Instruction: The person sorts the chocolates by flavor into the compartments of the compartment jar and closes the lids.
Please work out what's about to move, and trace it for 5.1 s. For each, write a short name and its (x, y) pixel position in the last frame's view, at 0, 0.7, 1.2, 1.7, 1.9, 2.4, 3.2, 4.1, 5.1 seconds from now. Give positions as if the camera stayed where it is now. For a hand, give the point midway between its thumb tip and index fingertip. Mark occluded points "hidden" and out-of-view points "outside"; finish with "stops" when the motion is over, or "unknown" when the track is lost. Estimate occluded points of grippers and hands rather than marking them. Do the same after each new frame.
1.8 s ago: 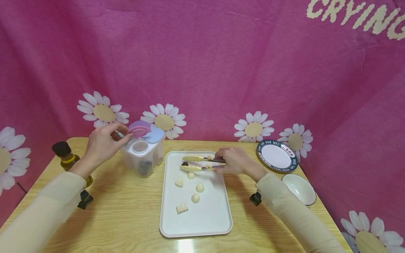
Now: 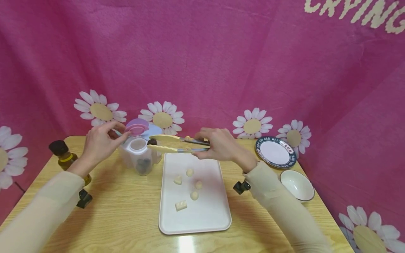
metal tongs with yellow tips: (181, 145) (166, 142) (184, 152) (207, 155) (216, 154) (236, 153) (240, 160) (238, 161) (241, 164)
right hand: (197, 148) (182, 145) (199, 153) (219, 157) (226, 158) (241, 156) (246, 163) (238, 158) (163, 135)

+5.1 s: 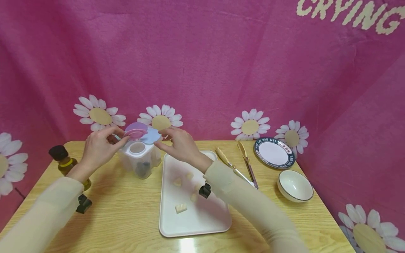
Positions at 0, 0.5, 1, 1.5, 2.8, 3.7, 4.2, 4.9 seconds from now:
left hand: (133, 137) (133, 138) (134, 145) (138, 151) (138, 154) (146, 151) (136, 153) (133, 151)
right hand: (162, 138) (147, 133) (147, 142) (147, 151) (151, 149) (154, 137) (155, 143) (152, 146)

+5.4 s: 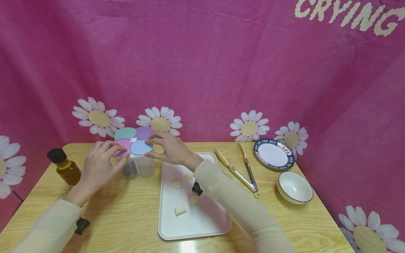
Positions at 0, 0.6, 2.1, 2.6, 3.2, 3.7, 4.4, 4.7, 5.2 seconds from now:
left hand: (132, 153) (128, 148) (136, 154) (136, 154) (133, 150) (130, 143) (133, 135) stops
right hand: (151, 149) (148, 156) (145, 153) (144, 153) (145, 150) (146, 143) (147, 134) (148, 133) (171, 138)

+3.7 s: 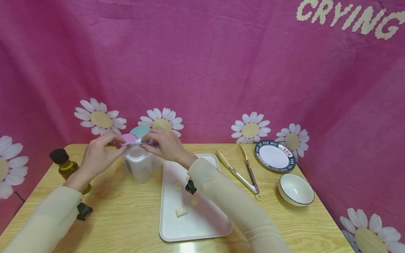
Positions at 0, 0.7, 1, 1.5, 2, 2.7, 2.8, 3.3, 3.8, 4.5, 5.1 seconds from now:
metal tongs with yellow tips: (241, 169) (241, 169) (241, 169) (241, 169) (241, 169) (241, 169) (241, 169) (239, 168) (239, 168) (240, 166) (241, 158)
left hand: (132, 144) (135, 136) stops
right hand: (147, 144) (149, 135) (150, 134) (173, 139) (214, 157) (247, 173) (248, 174) (248, 175) (245, 174) (247, 168) (250, 162)

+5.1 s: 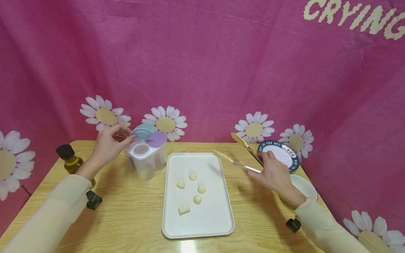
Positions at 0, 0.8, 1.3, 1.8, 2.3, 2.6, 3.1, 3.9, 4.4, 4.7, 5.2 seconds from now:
metal tongs with yellow tips: (246, 157) (231, 173) (220, 178) (217, 178) (216, 178) (215, 173) (202, 160) (170, 148) (171, 149) (184, 154) (200, 174)
round white chocolate: (192, 176) (192, 176) (192, 176) (192, 176) (192, 175) (190, 168) (173, 155) (141, 144) (145, 171) stops
right hand: (253, 162) (243, 175) (233, 178) (229, 178) (228, 178) (229, 174) (217, 163) (186, 150) (187, 151) (200, 156) (216, 173)

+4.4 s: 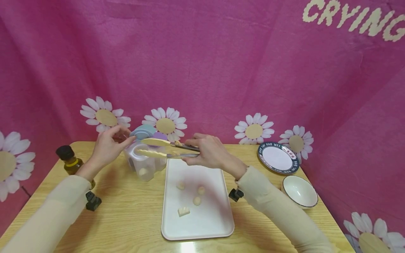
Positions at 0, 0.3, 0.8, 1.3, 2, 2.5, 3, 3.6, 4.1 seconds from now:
metal tongs with yellow tips: (171, 150) (183, 154) (200, 175) (204, 183) (204, 183) (202, 183) (194, 164) (172, 148) (170, 148)
heart-shaped white chocolate: (181, 186) (181, 186) (181, 186) (181, 186) (181, 186) (177, 184) (165, 161) (143, 146) hidden
right hand: (187, 152) (199, 157) (215, 174) (217, 182) (218, 183) (217, 181) (212, 165) (191, 150) (187, 150)

